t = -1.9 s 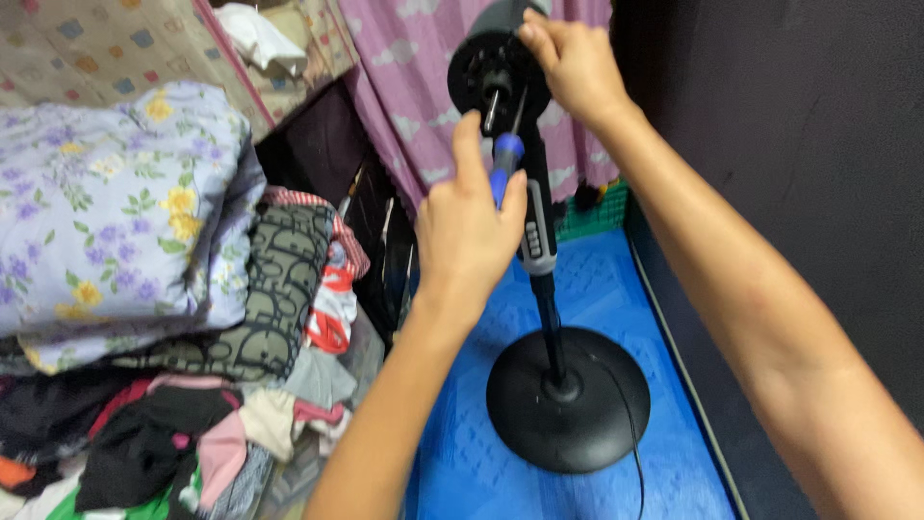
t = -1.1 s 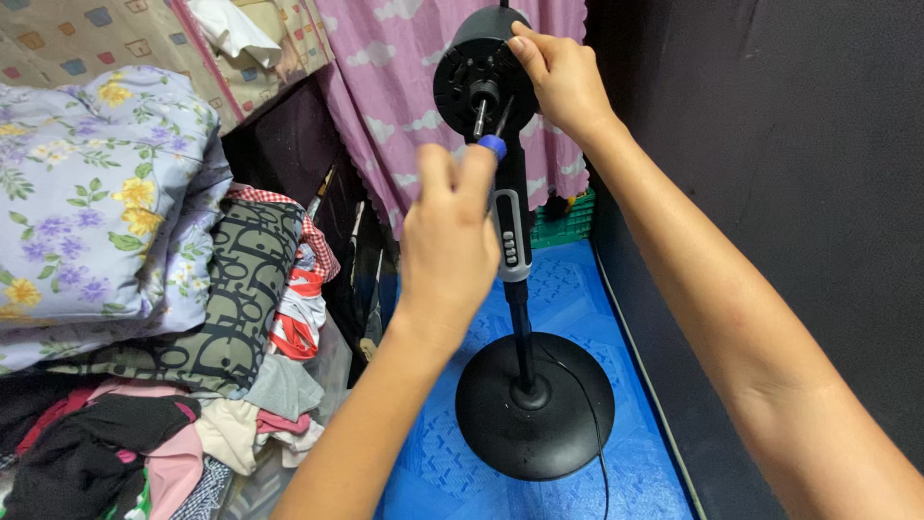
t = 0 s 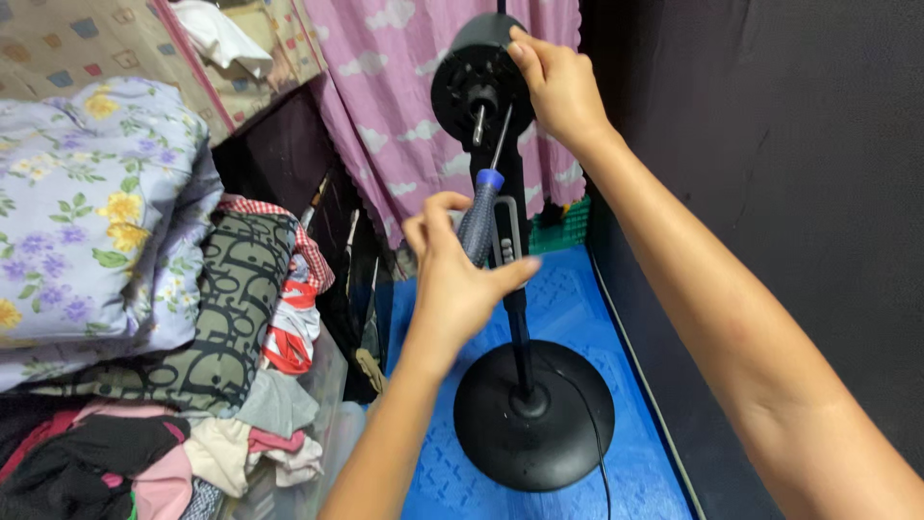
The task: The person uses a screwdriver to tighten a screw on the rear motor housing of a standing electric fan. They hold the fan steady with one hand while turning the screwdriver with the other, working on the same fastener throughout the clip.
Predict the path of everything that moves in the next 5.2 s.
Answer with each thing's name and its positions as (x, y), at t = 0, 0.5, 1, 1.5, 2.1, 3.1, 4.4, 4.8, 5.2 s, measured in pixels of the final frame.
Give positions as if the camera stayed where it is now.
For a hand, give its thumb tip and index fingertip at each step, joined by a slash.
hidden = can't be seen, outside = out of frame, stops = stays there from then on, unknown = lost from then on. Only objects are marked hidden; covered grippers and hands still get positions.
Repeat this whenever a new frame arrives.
blue and grey screwdriver: (488, 185) (479, 159) (512, 169) (476, 167) (473, 151) (478, 172) (502, 262) (471, 226) (489, 238)
left hand: (513, 255)/(459, 208) (484, 203)/(494, 137) (486, 211)/(486, 210) (472, 229)/(464, 187) (447, 175)/(431, 166) (489, 212)/(456, 178) (487, 310)/(491, 288) (474, 282)/(445, 252) (478, 293)/(476, 280)

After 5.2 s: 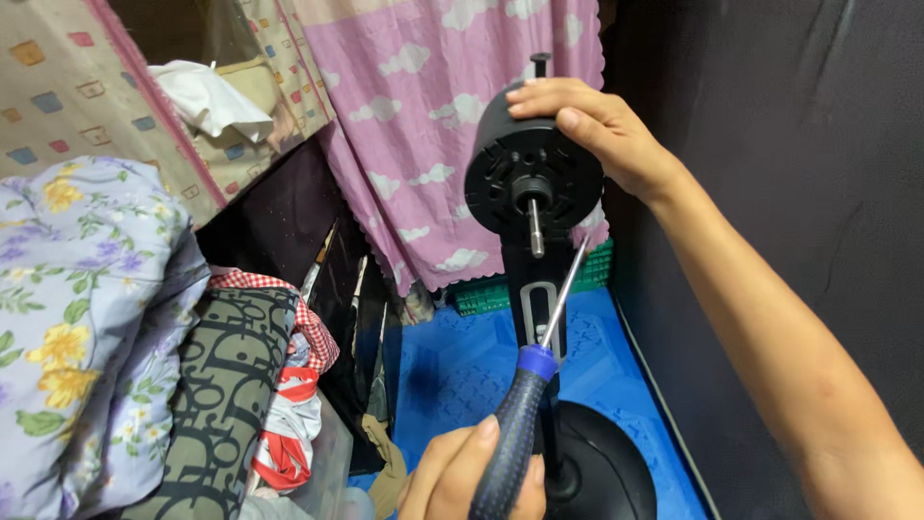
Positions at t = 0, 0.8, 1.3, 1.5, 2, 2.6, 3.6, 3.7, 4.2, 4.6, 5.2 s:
blue and grey screwdriver: (536, 367) (504, 310) (528, 307) (531, 306) (514, 313) (515, 305) (508, 271) (504, 272) (537, 269) (517, 266) (530, 247)
left hand: (525, 447)/(524, 442) (506, 389)/(460, 353) (530, 409)/(534, 368) (528, 408)/(549, 369) (514, 393)/(482, 357) (520, 374)/(487, 340) (512, 376)/(463, 284) (509, 364)/(464, 282) (529, 328)/(530, 301) (501, 298)/(472, 308) (481, 271)/(545, 288)
right hand: (559, 121)/(517, 117) (552, 157)/(504, 111) (548, 134)/(502, 100) (546, 126)/(503, 94) (541, 122)/(498, 90) (539, 107)/(501, 81) (530, 114)/(487, 81) (528, 121)/(485, 80) (515, 103)/(482, 76) (507, 100)/(476, 75) (527, 84)/(525, 95)

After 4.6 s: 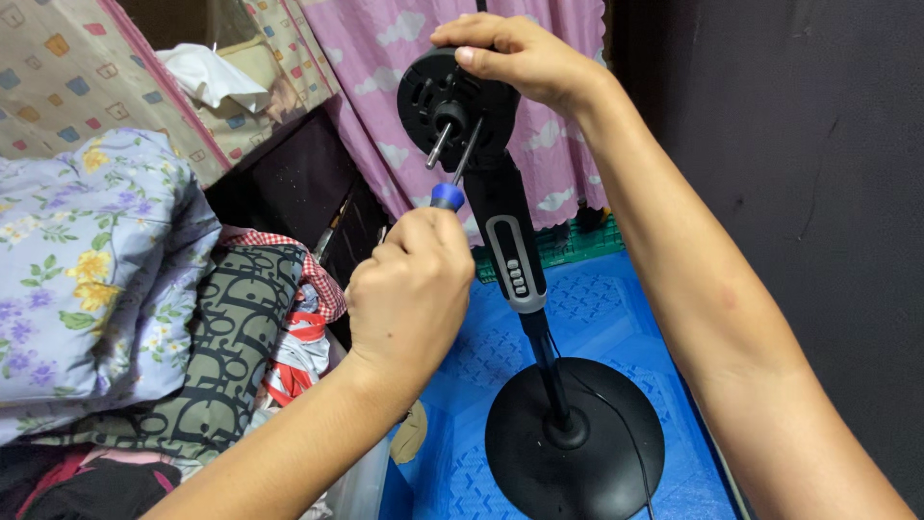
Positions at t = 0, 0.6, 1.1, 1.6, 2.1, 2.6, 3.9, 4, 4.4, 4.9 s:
blue and grey screwdriver: (448, 198) (458, 182) (451, 203) (460, 177) (478, 153) hidden (517, 190) (529, 192) (534, 155) (546, 129)
left hand: (435, 225)/(412, 232) (423, 205)/(469, 215) (459, 223)/(442, 210) (464, 206)/(448, 197) (513, 199)/(503, 187) (553, 164)/(581, 102) (486, 206)/(532, 227) (501, 211)/(546, 227) (526, 182)/(563, 185) (527, 177)/(561, 144)
right hand: (457, 63)/(434, 43) (476, 49)/(480, 59) (476, 68)/(454, 44) (481, 54)/(458, 35) (528, 80)/(512, 42) (519, 133)/(519, 114) (595, 124)/(579, 87) (583, 106)/(571, 71) (545, 27)/(526, 4) (489, 32)/(464, 31)

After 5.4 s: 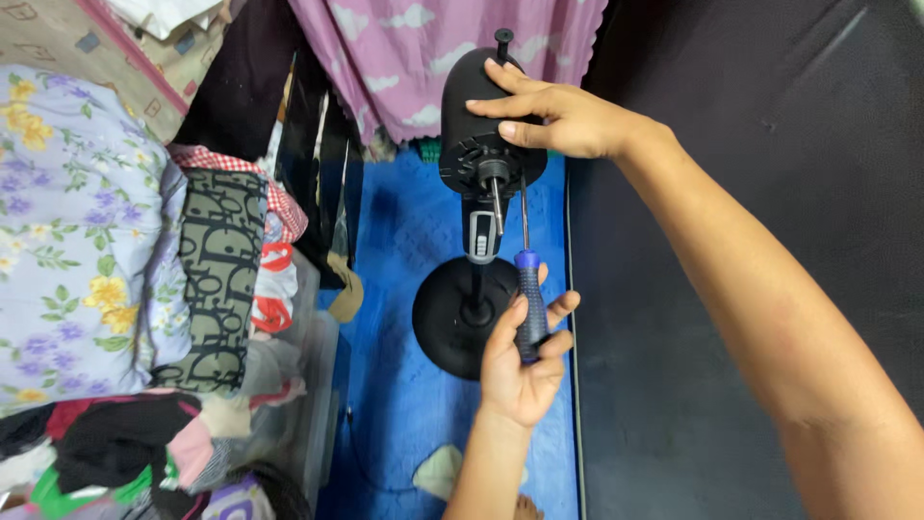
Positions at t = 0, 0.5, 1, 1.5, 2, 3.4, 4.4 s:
blue and grey screwdriver: (527, 266) (526, 298) (506, 298) (520, 290) (505, 297) (506, 304) (521, 314)
left hand: (518, 303)/(537, 272) (516, 342)/(527, 314) (477, 326)/(522, 305) (497, 322)/(541, 293) (522, 330)/(501, 297) (506, 324)/(496, 303) (511, 336)/(533, 316)
right hand: (502, 141)/(472, 108) (498, 173)/(480, 125) (501, 164)/(490, 119) (499, 165)/(488, 119) (498, 166)/(485, 120) (494, 173)/(484, 125) (494, 183)/(486, 132)

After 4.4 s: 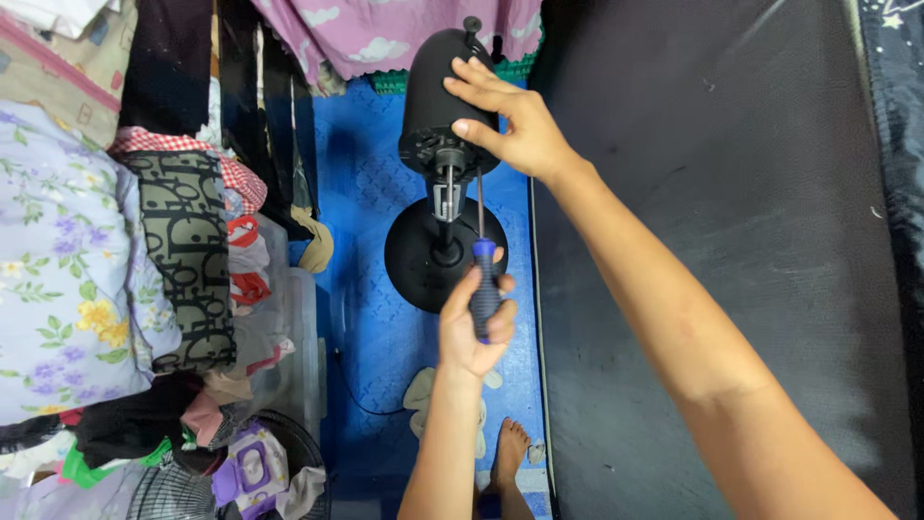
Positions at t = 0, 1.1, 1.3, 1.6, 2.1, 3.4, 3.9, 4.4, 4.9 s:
blue and grey screwdriver: (484, 253) (471, 251) (475, 246) (497, 260) (466, 265) (492, 251) (477, 245) (473, 256) (476, 262)
left hand: (475, 272)/(495, 254) (458, 268)/(458, 244) (453, 262)/(482, 238) (477, 265)/(510, 248) (479, 287)/(458, 269) (479, 268)/(494, 263) (502, 286)/(470, 273) (492, 285)/(470, 285) (454, 289)/(484, 285)
right hand: (456, 134)/(447, 84) (463, 136)/(455, 85) (461, 138)/(453, 87) (462, 143)/(452, 90) (456, 147)/(449, 97) (500, 235)/(479, 251) (503, 31)/(515, 54) (419, 71)/(459, 85) (425, 77)/(456, 98)

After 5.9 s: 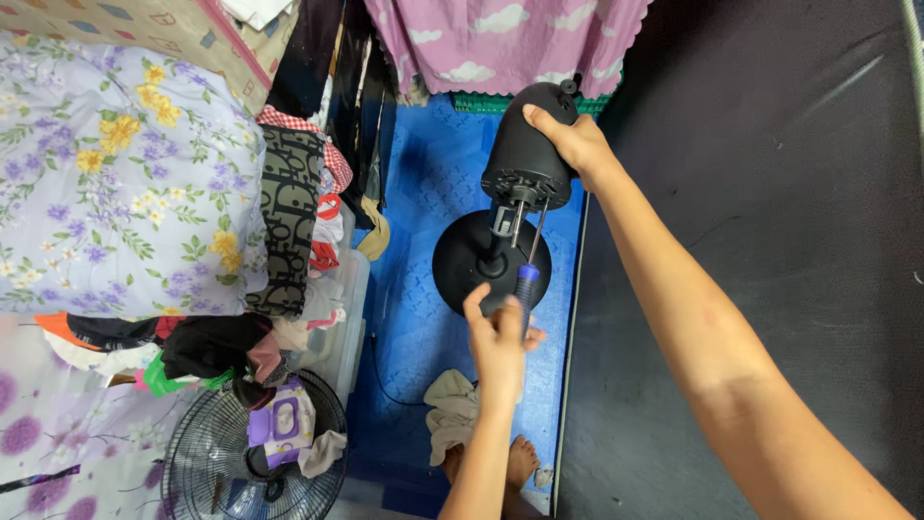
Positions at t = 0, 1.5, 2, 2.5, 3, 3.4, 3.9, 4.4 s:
left hand: (515, 304)/(494, 287) (486, 296)/(507, 301) (521, 303)/(511, 295) (523, 301)/(513, 295) (500, 296)/(531, 295) (519, 301)/(550, 290) (526, 295)/(509, 283) (516, 293)/(523, 280)
right hand: (529, 110)/(546, 128) (531, 109)/(556, 131) (531, 111)/(561, 132) (534, 110)/(564, 130) stops

